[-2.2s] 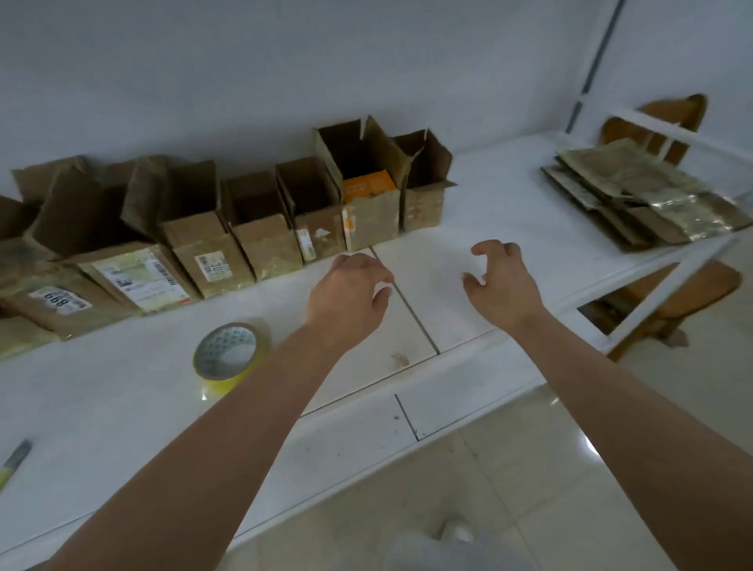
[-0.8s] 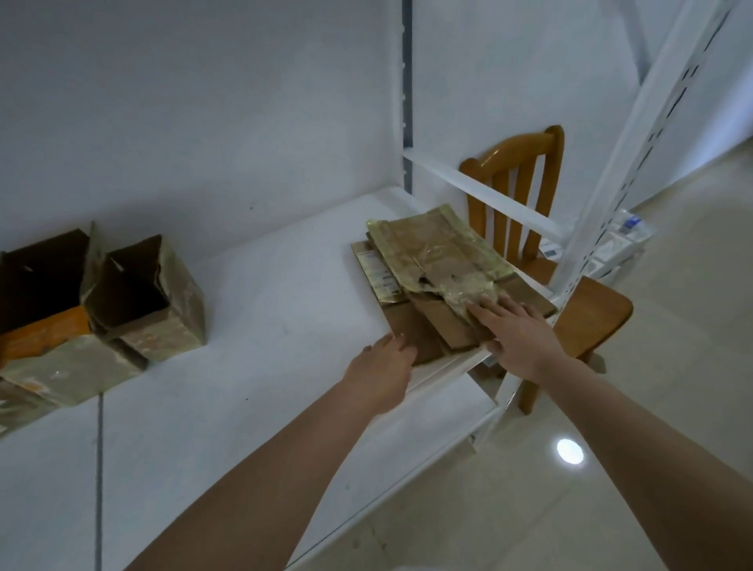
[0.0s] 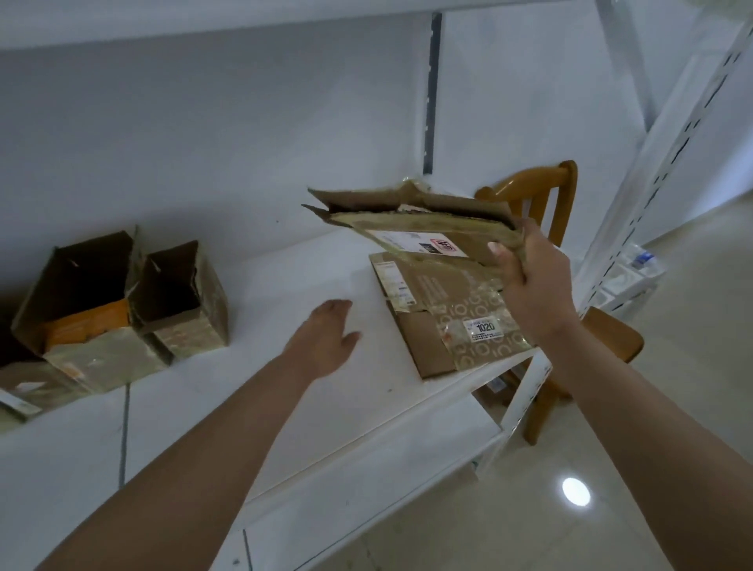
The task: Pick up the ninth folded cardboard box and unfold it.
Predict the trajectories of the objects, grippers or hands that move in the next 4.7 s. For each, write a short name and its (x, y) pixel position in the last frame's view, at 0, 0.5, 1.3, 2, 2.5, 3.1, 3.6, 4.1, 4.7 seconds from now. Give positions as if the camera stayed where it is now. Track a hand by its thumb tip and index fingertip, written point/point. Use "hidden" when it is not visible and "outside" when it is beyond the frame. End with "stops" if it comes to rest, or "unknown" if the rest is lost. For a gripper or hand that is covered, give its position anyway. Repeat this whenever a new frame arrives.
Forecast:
taped brown cardboard box: (418, 224) (325, 277) outside outside outside outside outside outside outside
left hand: (358, 326)/(346, 294) (188, 305)/(179, 294) outside outside unknown
right hand: (494, 237)/(495, 219) (428, 256)/(421, 235) outside outside unknown

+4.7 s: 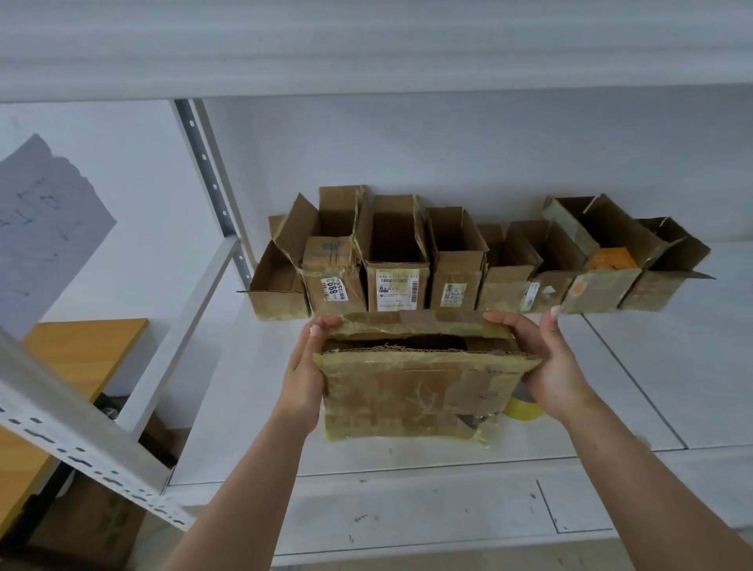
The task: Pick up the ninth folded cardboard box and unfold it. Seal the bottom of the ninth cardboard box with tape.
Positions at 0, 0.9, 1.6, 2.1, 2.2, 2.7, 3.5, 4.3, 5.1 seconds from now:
taped brown cardboard box: (418, 377) (419, 375) (419, 377) (414, 385) (408, 387) (402, 384) stops
yellow tape roll: (525, 403) (525, 403) (559, 376) (393, 334) (387, 332) (387, 323) (365, 314) (378, 322) (370, 323)
left hand: (314, 324)/(343, 321) (350, 339)/(342, 322) (349, 337)/(342, 322) (352, 339)/(343, 323) (348, 335)/(344, 323) (380, 306)/(375, 285) (332, 294)/(355, 289) (291, 332)/(300, 322) (318, 359)/(318, 362)
right hand: (546, 304)/(484, 318) (535, 304)/(508, 308) (547, 375)/(549, 365) (399, 307)/(389, 312) (394, 304)/(385, 307) (385, 300)/(375, 301) (380, 311)/(376, 310) (360, 289)/(376, 303) (351, 288)/(368, 308)

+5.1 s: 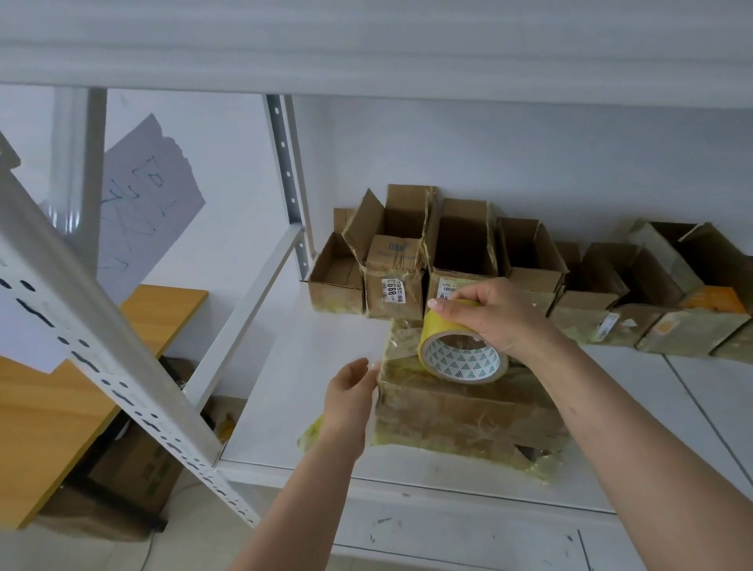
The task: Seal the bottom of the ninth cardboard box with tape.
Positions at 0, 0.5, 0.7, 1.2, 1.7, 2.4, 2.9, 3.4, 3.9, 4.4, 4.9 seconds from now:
taped brown cardboard box: (468, 406) (469, 409) (472, 410) (489, 403) (502, 403) (490, 396) (488, 393) (465, 383) (479, 393) (470, 392) (470, 392)
yellow tape roll: (461, 346) (461, 347) (463, 346) (527, 347) (563, 351) (577, 349) (649, 407) (609, 424) (604, 420) (598, 421) (596, 418)
yellow utility knife: (311, 433) (311, 433) (311, 433) (311, 433) (311, 433) (311, 433) (311, 433) (311, 433) (311, 433) (326, 403) (561, 331)
left hand: (374, 362)/(372, 363) (453, 401)/(387, 305) (462, 411)/(422, 301) (459, 408)/(418, 307) (525, 418)/(472, 296) (507, 423)/(494, 318) (507, 422)/(492, 317) (547, 422)/(546, 346) (388, 347)/(376, 322) (312, 410)/(319, 415) (570, 330)/(568, 357)
right hand: (426, 298)/(438, 320) (422, 301)/(437, 320) (437, 290)/(434, 316) (502, 304)/(494, 315) (505, 292)/(563, 318) (553, 305)/(565, 331) (575, 359)/(627, 378) (559, 360)/(598, 399) (562, 356)/(591, 399) (559, 358)/(604, 401) (574, 358)/(574, 390)

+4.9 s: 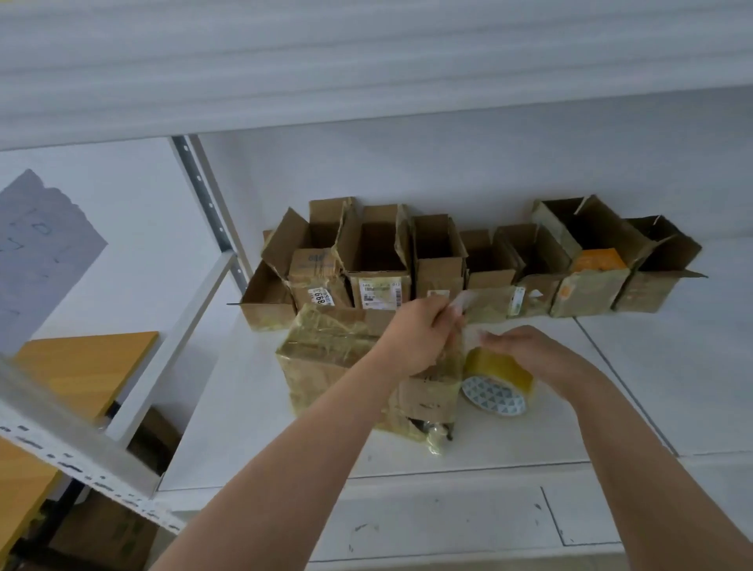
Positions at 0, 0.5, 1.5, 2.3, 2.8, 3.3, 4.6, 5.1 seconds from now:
taped brown cardboard box: (367, 374) (398, 353) (411, 351) (399, 354) (401, 385) (327, 407) (330, 401) (328, 400)
yellow tape roll: (495, 381) (540, 418) (547, 411) (553, 428) (540, 431) (430, 410) (455, 454) (417, 468)
yellow utility knife: (445, 308) (447, 351) (490, 362) (469, 366) (455, 368) (330, 416) (265, 422) (270, 451)
left hand: (452, 306)/(454, 330) (446, 347)/(439, 365) (490, 352)/(480, 364) (476, 345)/(449, 319) (459, 402)/(453, 377) (362, 454)/(348, 409) (278, 411)/(248, 454) (278, 436)/(284, 470)
right hand: (470, 331)/(477, 360) (486, 378)/(498, 369) (519, 361)/(528, 370) (544, 371)/(547, 381) (527, 376)/(530, 386) (403, 352)/(409, 362) (403, 410)/(418, 410) (370, 423)/(388, 427)

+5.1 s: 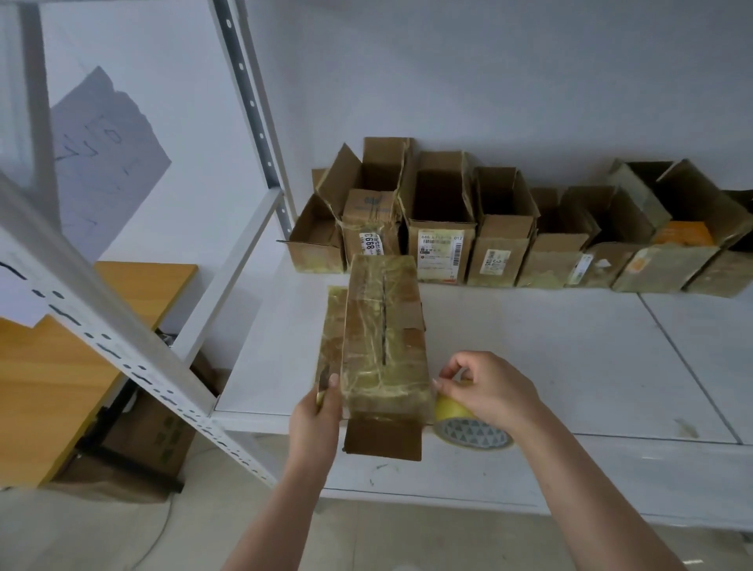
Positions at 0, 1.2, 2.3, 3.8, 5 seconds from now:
taped brown cardboard box: (384, 347) (383, 339) (395, 342) (398, 337) (381, 339)
yellow tape roll: (471, 423) (485, 414) (518, 444) (518, 353) (519, 373)
yellow utility knife: (321, 389) (419, 339) (424, 343) (456, 330) (277, 386)
left hand: (333, 375)/(337, 408) (422, 334)/(413, 371) (430, 337)/(418, 369) (499, 344)/(494, 357) (402, 387)/(386, 337)
right hand: (425, 374)/(442, 380) (461, 374)/(457, 369) (476, 386)/(484, 395) (498, 316)/(512, 310) (408, 381)/(408, 342)

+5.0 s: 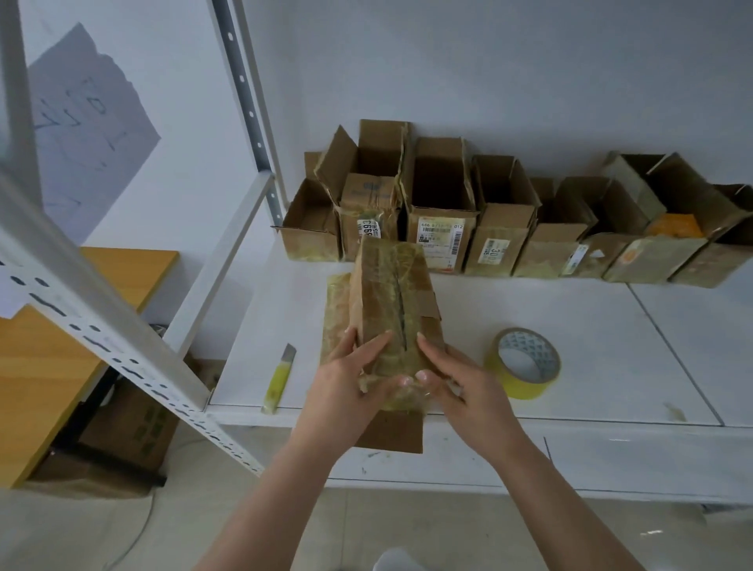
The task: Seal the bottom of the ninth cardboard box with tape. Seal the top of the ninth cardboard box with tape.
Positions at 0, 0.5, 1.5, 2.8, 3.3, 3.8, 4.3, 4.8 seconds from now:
taped brown cardboard box: (391, 330) (382, 332) (414, 344) (379, 348) (489, 265) (448, 294) (401, 345) (408, 339)
yellow tape roll: (522, 363) (522, 363) (522, 363) (522, 363) (522, 363) (528, 359) (533, 355) (534, 338)
left hand: (413, 378)/(392, 327) (372, 389)/(376, 337) (372, 303)/(390, 291) (450, 309)/(372, 264) (483, 344)/(492, 179) (381, 268)/(424, 231) (399, 346)/(377, 304) (417, 324)/(408, 299)
right hand: (419, 372)/(415, 332) (400, 388)/(402, 337) (485, 319)/(458, 273) (433, 376)/(416, 336) (650, 208)/(614, 179) (514, 289)/(510, 328) (482, 354)/(486, 337) (516, 359)/(530, 365)

